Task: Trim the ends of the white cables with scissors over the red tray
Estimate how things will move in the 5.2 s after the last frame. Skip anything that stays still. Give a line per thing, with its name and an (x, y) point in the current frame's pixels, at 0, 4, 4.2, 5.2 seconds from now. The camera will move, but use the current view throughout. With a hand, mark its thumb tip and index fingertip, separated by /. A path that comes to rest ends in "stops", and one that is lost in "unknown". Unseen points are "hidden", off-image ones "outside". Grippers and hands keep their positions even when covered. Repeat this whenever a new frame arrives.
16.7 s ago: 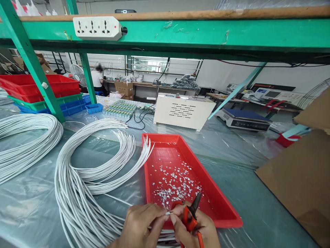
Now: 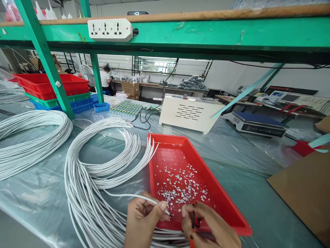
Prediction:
single white cable: (135, 196) (136, 191) (136, 193) (124, 203)
left hand: (167, 200)/(162, 209) (169, 224)/(167, 216) (169, 233)/(164, 214) (166, 232)/(167, 210)

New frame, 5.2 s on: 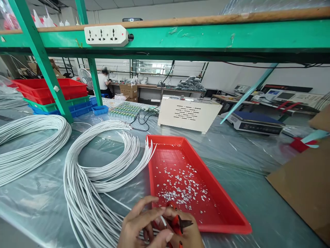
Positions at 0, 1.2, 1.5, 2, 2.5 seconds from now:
red-handled scissors: (178, 225) (174, 224) (183, 220) (183, 218) (180, 220)
left hand: (165, 234)/(166, 211) (163, 219)/(163, 199) (161, 216)/(157, 207) (166, 230)/(160, 191) (166, 234)/(161, 190)
right hand: (158, 219)/(151, 221) (166, 221)/(160, 220) (172, 216)/(181, 224) (191, 211)/(185, 212) (190, 210)/(188, 216)

